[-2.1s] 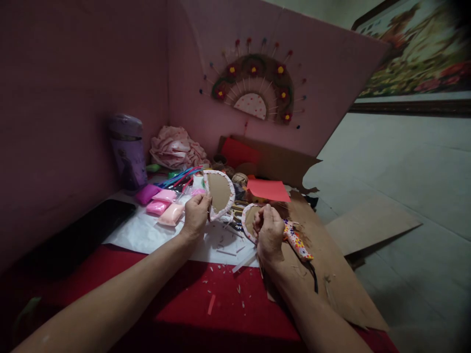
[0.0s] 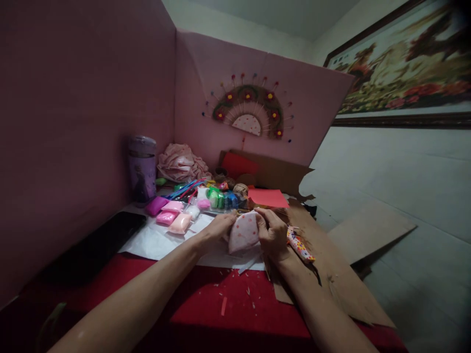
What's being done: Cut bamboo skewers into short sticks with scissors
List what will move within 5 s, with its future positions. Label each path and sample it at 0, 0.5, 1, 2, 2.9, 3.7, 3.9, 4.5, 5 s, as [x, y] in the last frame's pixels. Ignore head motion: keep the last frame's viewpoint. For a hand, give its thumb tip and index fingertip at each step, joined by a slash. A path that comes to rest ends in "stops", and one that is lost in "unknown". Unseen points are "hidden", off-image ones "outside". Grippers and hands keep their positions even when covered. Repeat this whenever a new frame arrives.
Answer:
pink dotted fabric-covered cardboard piece: [244, 231] [246, 213] [243, 216] [239, 208] [223, 205] [197, 185] stops
left hand: [244, 214]/[244, 228] [240, 221]/[239, 212] [234, 203]/[240, 213] [235, 208]/[230, 211] [219, 203]/[222, 206] [203, 188]/[198, 179] [219, 201]/[223, 198] [237, 222]/[234, 226] [236, 221]/[236, 223]
right hand: [258, 216]/[254, 211] [273, 209]/[262, 204] [259, 210]/[257, 210] [267, 209]/[263, 219] [262, 211]/[260, 217] [286, 204]/[278, 213] [283, 204]/[277, 212] [279, 205]/[272, 218] [272, 207]/[266, 214]

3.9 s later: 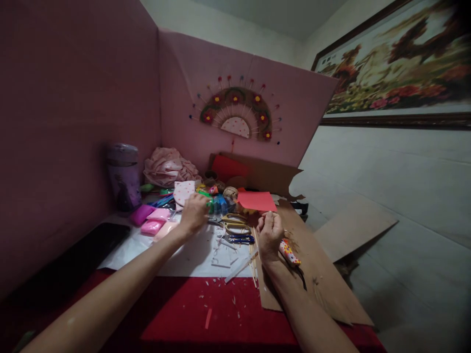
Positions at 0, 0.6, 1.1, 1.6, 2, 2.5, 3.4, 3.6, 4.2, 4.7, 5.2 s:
left hand: [207, 208]/[211, 204] [226, 228]/[222, 233] [224, 228]/[224, 230] [222, 231]/[223, 232] [221, 228]/[222, 231] [215, 226]/[220, 225] [228, 250]/[231, 248] [228, 264]/[234, 265] [323, 231]/[328, 229] [217, 225]/[223, 219] [223, 221]/[231, 216]
right hand: [269, 211]/[263, 218] [265, 212]/[259, 225] [258, 213]/[253, 220] [257, 213]/[252, 221] [256, 214]/[251, 222] stops

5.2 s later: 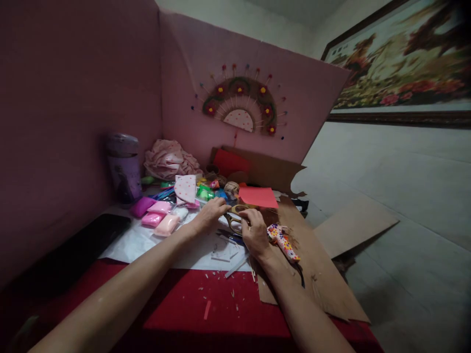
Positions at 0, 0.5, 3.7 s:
large gold-handled scissors: [233, 213] [243, 205] [232, 188]
left hand: [223, 216]/[231, 210] [225, 185]/[237, 176] unknown
right hand: [246, 220]/[239, 215] [246, 220]/[251, 202] [241, 223]/[247, 207]

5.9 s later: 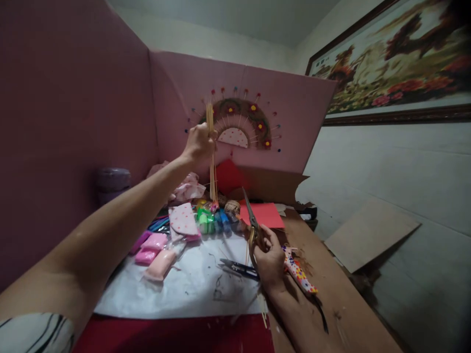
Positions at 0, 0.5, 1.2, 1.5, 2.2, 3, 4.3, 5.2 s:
large gold-handled scissors: [254, 226] [253, 227] [254, 225] [255, 224] [276, 218] stops
bunch of long bamboo skewers: [212, 152] [206, 206] [167, 209] [164, 214] [158, 228] stops
dark blue thread snips: [240, 269] [240, 269] [240, 269] [240, 269] [240, 269] [240, 270] [223, 271] [223, 271]
short bamboo stick: hidden hidden hidden hidden hidden hidden [250, 249] [238, 242]
left hand: [215, 133]/[216, 139] [206, 221]/[207, 222] [168, 219]/[166, 220] [173, 216]/[163, 218] [193, 225]/[190, 223] [230, 260]/[235, 262] [246, 264]/[242, 258] [229, 267]/[230, 273]
right hand: [254, 240]/[261, 226] [253, 243]/[260, 226] [254, 242]/[261, 226] [255, 241]/[262, 225] [269, 235]/[280, 222] stops

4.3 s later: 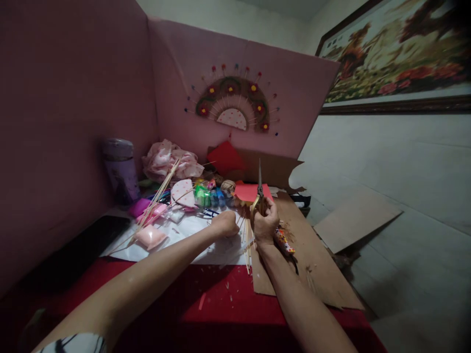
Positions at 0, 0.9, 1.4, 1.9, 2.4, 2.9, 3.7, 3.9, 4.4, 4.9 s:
short bamboo stick: [240, 220] [229, 211] [245, 217] [232, 214] [219, 210] [212, 190] [216, 199] [221, 198] [221, 203] [235, 224]
left hand: [235, 231]/[232, 227] [220, 231]/[220, 236] [238, 237]/[239, 238] unknown

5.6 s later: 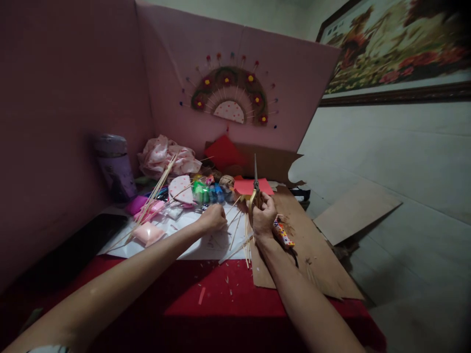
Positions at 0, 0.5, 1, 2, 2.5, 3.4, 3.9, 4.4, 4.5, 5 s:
large gold-handled scissors: [256, 188] [256, 188] [256, 188] [267, 188] [247, 191] [250, 196] [233, 199] [231, 206] [231, 206] [238, 201]
short bamboo stick: [232, 208] [225, 197] [223, 203] [217, 198] [215, 191] [211, 178] [221, 204] [226, 212] [226, 214] [234, 209]
left hand: [226, 222]/[225, 223] [223, 220]/[219, 224] [203, 230]/[208, 225] [194, 222]/[195, 226] unknown
right hand: [250, 200]/[260, 192] [249, 200]/[260, 192] [250, 201]/[260, 192] [258, 199]/[270, 192] [242, 208]/[253, 192] [238, 205]/[248, 197] [227, 215]/[235, 202] [223, 221]/[232, 206] [222, 221]/[232, 206] [228, 213]/[239, 204]

